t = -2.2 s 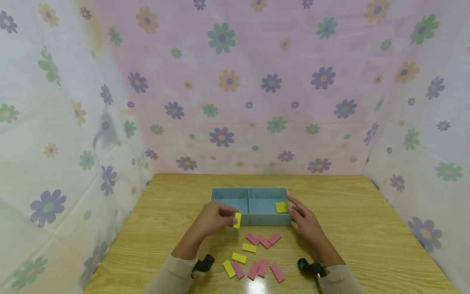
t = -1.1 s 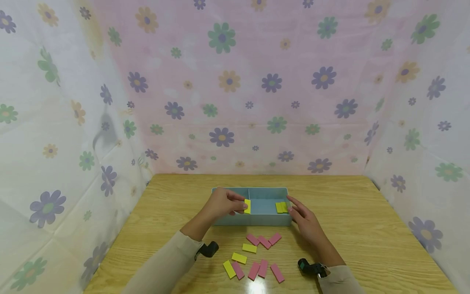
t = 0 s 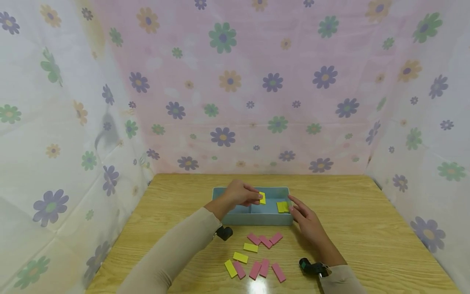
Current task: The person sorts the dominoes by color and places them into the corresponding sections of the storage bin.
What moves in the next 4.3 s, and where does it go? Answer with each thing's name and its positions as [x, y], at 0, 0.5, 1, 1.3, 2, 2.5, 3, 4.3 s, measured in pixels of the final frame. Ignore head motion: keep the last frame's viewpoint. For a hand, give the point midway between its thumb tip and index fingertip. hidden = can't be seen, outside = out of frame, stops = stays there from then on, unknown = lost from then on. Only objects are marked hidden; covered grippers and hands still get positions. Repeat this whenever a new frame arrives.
yellow domino: [262, 198] [269, 197] [271, 198] [272, 199] [274, 201] [274, 201] [273, 208] [275, 208]
left hand: [267, 196] [273, 195] [275, 195] [277, 197] [279, 198] stops

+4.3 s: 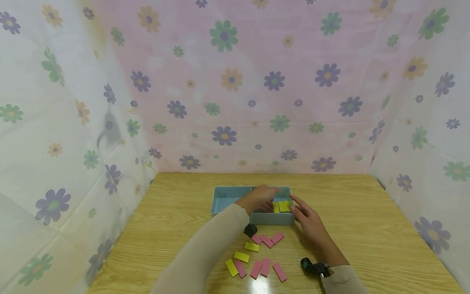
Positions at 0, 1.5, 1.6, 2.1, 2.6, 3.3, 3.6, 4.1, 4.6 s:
left hand: [282, 194] [281, 194] [277, 194] [260, 219] [254, 235] [253, 245] [256, 247] [256, 248] [248, 244]

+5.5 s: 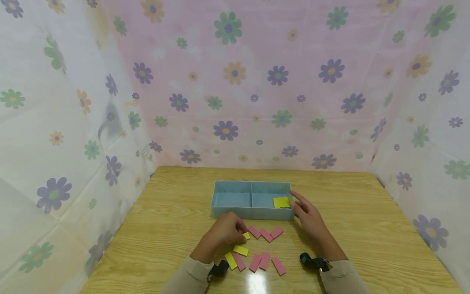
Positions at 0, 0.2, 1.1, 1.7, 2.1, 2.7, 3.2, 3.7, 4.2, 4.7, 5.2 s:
yellow domino: [245, 237] [245, 237] [251, 228] [259, 214] [264, 205] [268, 198] [270, 193] [270, 194] [271, 197] [273, 202] [273, 207]
left hand: [251, 240] [250, 240] [257, 228] [264, 212] [268, 205] [272, 196] [275, 193] [274, 194] [274, 196] stops

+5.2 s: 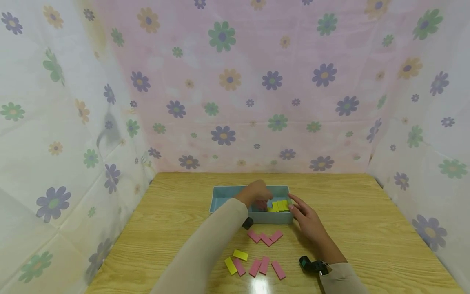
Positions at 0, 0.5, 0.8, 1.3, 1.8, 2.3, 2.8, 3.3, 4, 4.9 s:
left hand: [275, 199] [278, 191] [278, 190] [280, 189] [282, 189] [280, 189] [273, 185] [260, 201] [251, 232] [247, 252]

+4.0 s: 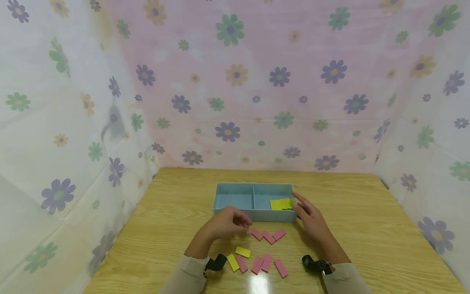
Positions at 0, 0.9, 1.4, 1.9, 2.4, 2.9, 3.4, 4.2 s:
yellow domino: [243, 252] [243, 253] [245, 248] [246, 247] [247, 246] [245, 243] [245, 242] [251, 232]
left hand: [255, 230] [250, 250] [251, 248] [252, 249] [252, 249] [251, 247] [250, 244] [257, 231]

